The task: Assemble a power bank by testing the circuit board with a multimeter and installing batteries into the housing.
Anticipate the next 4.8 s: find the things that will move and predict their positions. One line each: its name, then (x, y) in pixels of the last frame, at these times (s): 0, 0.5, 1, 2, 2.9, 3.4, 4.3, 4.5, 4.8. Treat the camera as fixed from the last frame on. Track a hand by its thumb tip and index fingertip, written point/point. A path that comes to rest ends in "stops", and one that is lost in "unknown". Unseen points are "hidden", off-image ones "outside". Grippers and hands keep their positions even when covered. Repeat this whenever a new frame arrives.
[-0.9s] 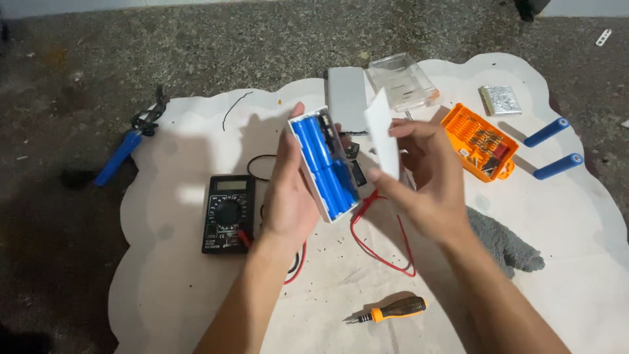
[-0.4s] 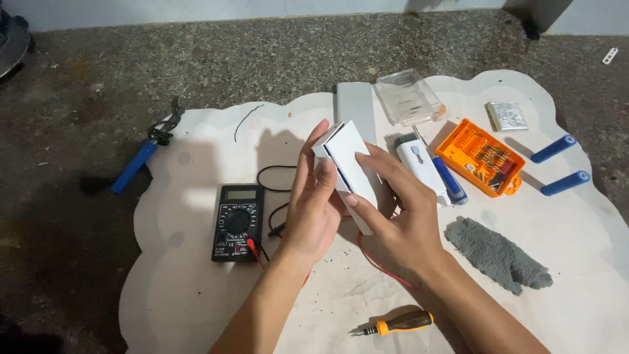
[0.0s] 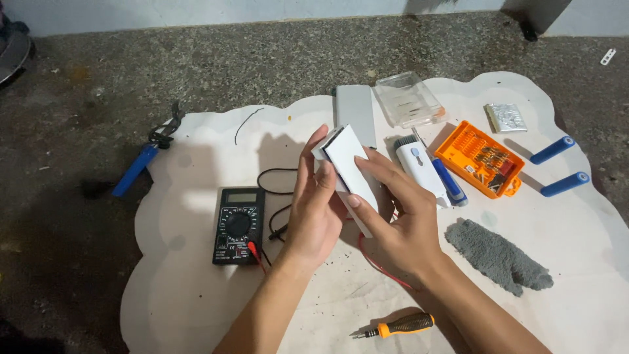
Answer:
white power bank housing with blue batteries: (342, 183) (341, 183) (324, 177) (319, 170) (325, 175) (336, 170) (362, 186) (365, 177) (369, 178)
flat white power bank cover: (357, 171) (353, 172) (324, 171) hidden hidden hidden hidden hidden hidden
left hand: (323, 164)/(319, 129) (325, 165)/(320, 129) (296, 155)/(292, 121) (272, 150)/(282, 113) (329, 189)/(322, 129) (345, 189)/(333, 146) (358, 193)/(360, 171) (348, 190)/(339, 165) (350, 189)/(343, 170)
right hand: (350, 199)/(356, 160) (345, 201)/(351, 159) (346, 233)/(363, 141) (350, 212)/(345, 181) (357, 211)/(345, 204) (364, 204)/(368, 186) (393, 197)/(401, 170) (414, 184)/(419, 157) (404, 194)/(410, 160)

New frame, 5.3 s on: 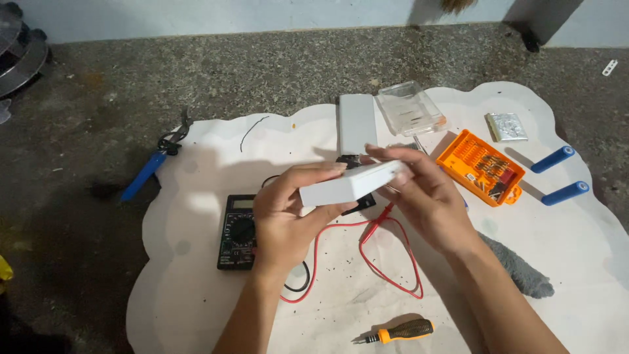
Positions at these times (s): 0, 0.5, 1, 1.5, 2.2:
white power bank housing with blue batteries: (351, 184) (368, 190) (362, 169) (286, 132) (289, 128)
left hand: (354, 202)/(338, 175) (366, 199)/(372, 176) (356, 184)/(354, 157) (280, 127)/(272, 137) (284, 127)/(272, 132)
right hand: (398, 176)/(387, 151) (368, 206)/(374, 178) (406, 169)/(407, 147) (413, 166)/(412, 143) (440, 150)/(443, 132)

